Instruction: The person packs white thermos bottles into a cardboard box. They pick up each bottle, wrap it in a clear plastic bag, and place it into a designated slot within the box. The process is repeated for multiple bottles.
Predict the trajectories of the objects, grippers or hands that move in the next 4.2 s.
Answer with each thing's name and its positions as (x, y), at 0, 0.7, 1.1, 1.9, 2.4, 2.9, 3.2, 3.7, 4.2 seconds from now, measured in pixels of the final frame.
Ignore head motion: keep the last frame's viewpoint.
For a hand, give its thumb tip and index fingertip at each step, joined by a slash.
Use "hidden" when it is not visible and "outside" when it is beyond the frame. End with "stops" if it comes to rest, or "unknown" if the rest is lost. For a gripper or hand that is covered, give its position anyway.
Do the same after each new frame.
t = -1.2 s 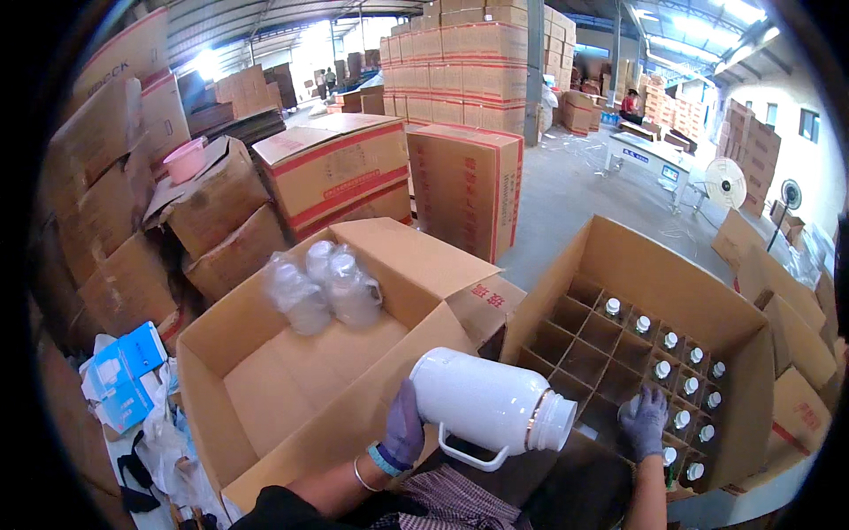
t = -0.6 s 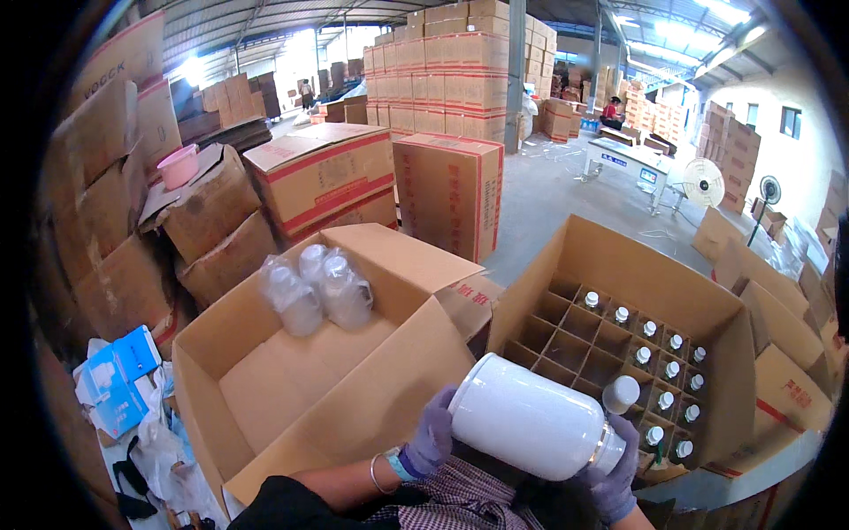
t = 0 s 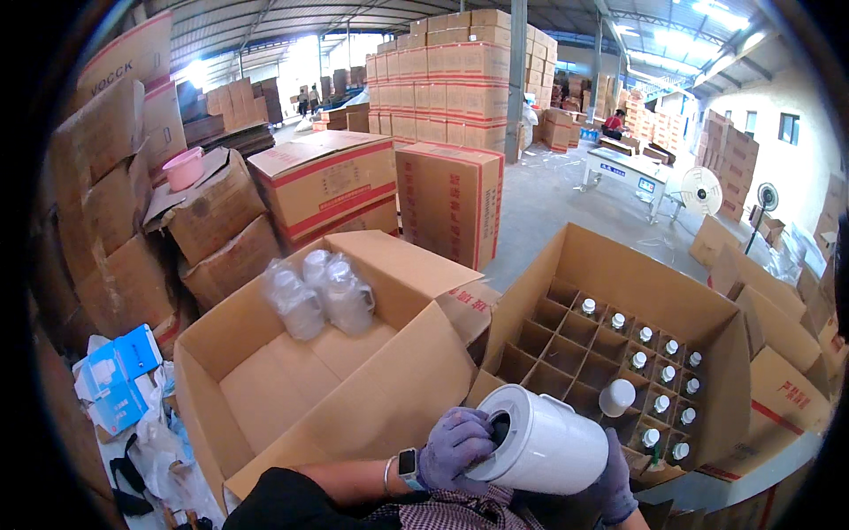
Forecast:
white thermos body with handle: (544, 444) (533, 422) (638, 468) (594, 472) (613, 475) (586, 473) (546, 480) (555, 458) (490, 446)
white ring-shaped thermos base: (497, 433) (467, 411) (526, 373) (538, 359) stops
silvery glass liner with white stopper: (637, 362) (637, 362) (637, 362) (633, 364) (669, 324) (514, 487) (480, 486) (523, 477) (588, 456)
left hand: (494, 479)/(490, 446) (473, 390)/(491, 399) (526, 409)/(513, 384) (630, 376)/(630, 357) (643, 348)/(655, 307) (503, 498)/(534, 438) (468, 500)/(480, 467) (515, 455)/(531, 425) (477, 464)/(494, 426)
right hand: (609, 433)/(588, 431) (573, 444)/(603, 408) (686, 493)/(677, 479) (636, 493)/(642, 479) (648, 494)/(654, 482) (668, 449)/(660, 437) (604, 458)/(601, 451) (647, 469)/(634, 452) (555, 455)/(586, 422)

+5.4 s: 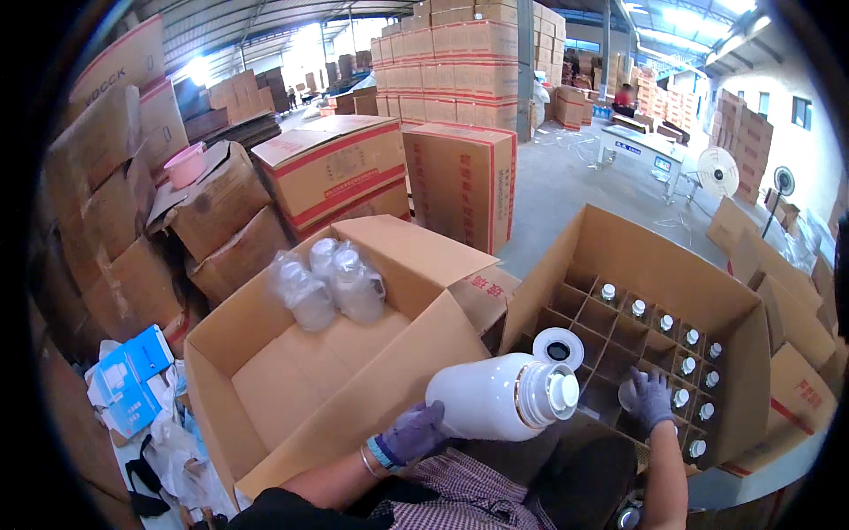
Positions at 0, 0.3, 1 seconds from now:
white thermos body with handle: (494, 397) (490, 395) (546, 435)
white cup-shaped thermos lid: (633, 395) (599, 403) (610, 484)
left hand: (441, 401)/(463, 398) (440, 401)/(453, 396) (499, 445)/(507, 427)
right hand: (631, 401)/(637, 367) (596, 425)/(613, 389) (615, 493)/(634, 449)

